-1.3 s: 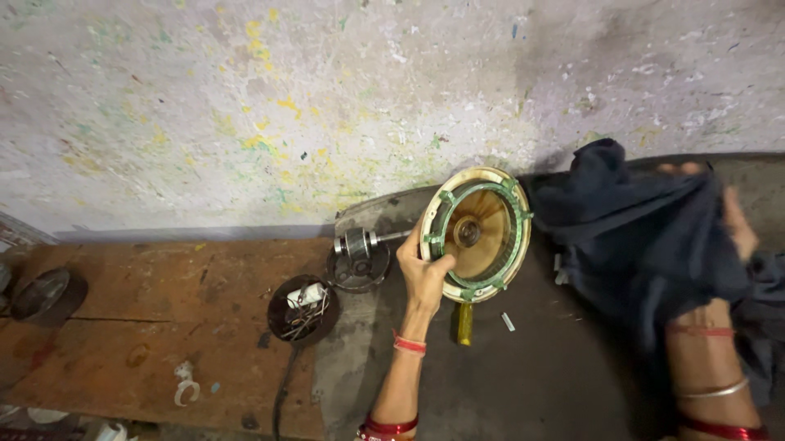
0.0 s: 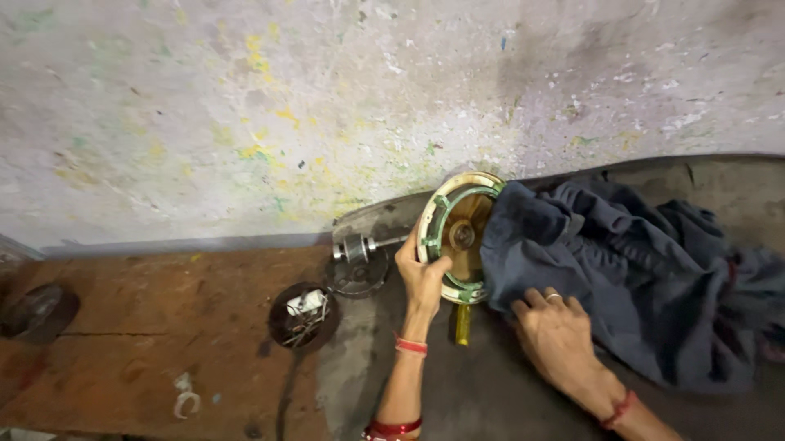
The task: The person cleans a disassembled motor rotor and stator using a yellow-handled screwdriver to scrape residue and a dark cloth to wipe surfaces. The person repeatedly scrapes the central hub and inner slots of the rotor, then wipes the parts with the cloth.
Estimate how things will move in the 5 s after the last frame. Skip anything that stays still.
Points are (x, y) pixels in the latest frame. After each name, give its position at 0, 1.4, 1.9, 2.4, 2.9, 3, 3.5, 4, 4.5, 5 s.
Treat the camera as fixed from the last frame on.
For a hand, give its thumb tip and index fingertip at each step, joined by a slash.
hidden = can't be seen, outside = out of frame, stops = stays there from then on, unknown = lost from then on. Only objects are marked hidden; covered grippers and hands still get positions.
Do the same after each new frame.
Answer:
round cream and green motor housing: (464, 236) (474, 230) (479, 226) (484, 228) (483, 232) stops
dark blue cloth: (626, 272) (629, 269) (632, 267) (635, 268) (634, 272) (636, 273) (641, 271) (647, 272) stops
left hand: (446, 261)/(432, 212) (455, 260)/(443, 210) (458, 261)/(446, 211) (461, 261)/(450, 212) (461, 266)/(453, 213) (462, 267)/(452, 215) (459, 266)/(453, 214) (456, 266)/(449, 215) (456, 267)/(448, 215) (466, 254)/(449, 216)
right hand: (510, 321)/(520, 314) (497, 271)/(472, 238) (482, 259)/(479, 238) (485, 255)/(476, 246) (498, 258)/(486, 239) (497, 263)/(486, 243) (485, 254)/(478, 241) (488, 264)/(481, 240) (493, 267)/(485, 242) (478, 266)/(482, 243)

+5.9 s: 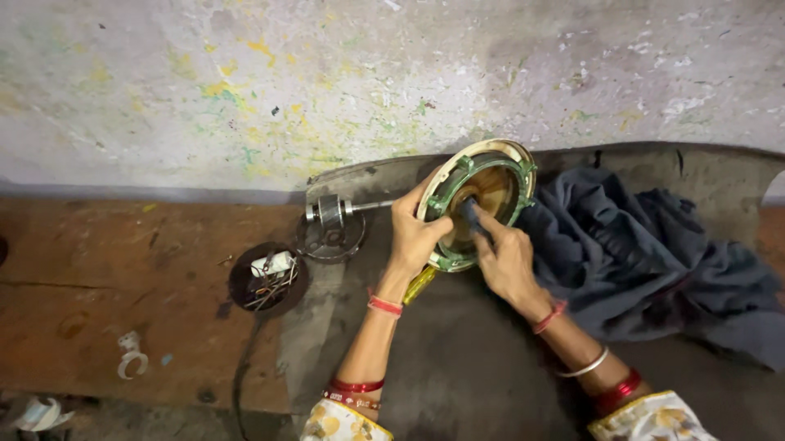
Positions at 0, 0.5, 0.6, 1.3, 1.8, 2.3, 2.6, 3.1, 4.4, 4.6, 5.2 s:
round cream and green motor housing: (477, 203) (480, 202) (472, 202) (474, 204) (469, 203) (464, 204) (463, 210) (477, 235) stops
dark blue cloth: (638, 257) (650, 257) (638, 257) (655, 256) (692, 241) (673, 246) (683, 242) (704, 232) stops
left hand: (446, 221)/(444, 170) (447, 211)/(445, 165) (444, 213)/(441, 167) (440, 220)/(438, 173) (437, 217)/(434, 172) (448, 209)/(431, 173) (431, 214)/(422, 180) (439, 218)/(441, 209) (402, 206)/(433, 208) (405, 205)/(432, 211) (421, 200)/(439, 204)
right hand: (478, 233)/(476, 209) (495, 226)/(475, 202) (476, 227)/(470, 204) (491, 238)/(479, 213) (613, 232)/(658, 198) (630, 257)/(661, 180) (671, 222)/(683, 191) (531, 251)/(517, 238) (465, 260)/(474, 270) (447, 291)/(468, 273) (457, 286)/(467, 257)

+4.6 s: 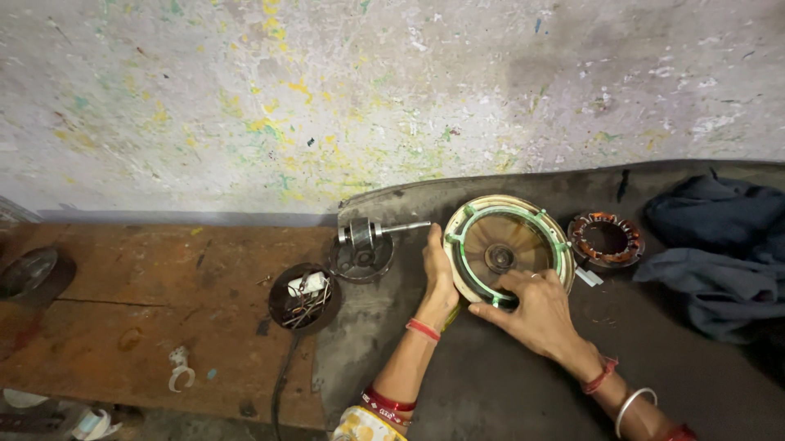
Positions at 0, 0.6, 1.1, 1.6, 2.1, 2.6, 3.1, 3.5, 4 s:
round cream and green motor housing: (508, 255) (508, 253) (508, 255) (495, 245) (497, 246) (501, 248) (498, 251) (492, 257) (492, 259)
yellow-handled screwdriver: (453, 314) (453, 314) (453, 314) (500, 318) (542, 322) (590, 338) (645, 288) (630, 291) (627, 292)
left hand: (432, 226)/(459, 231) (448, 220)/(466, 225) (462, 230)/(466, 225) (451, 227)/(450, 218) (463, 234)/(451, 231) (456, 242)/(445, 228) (453, 237)/(445, 221) stops
right hand: (475, 311)/(496, 293) (485, 307)/(495, 278) (471, 355)/(435, 317) (475, 351)/(484, 340) (566, 355)/(569, 329) (620, 357)/(609, 330) (673, 302)/(657, 275) (662, 307)/(646, 282) (651, 303)/(641, 278)

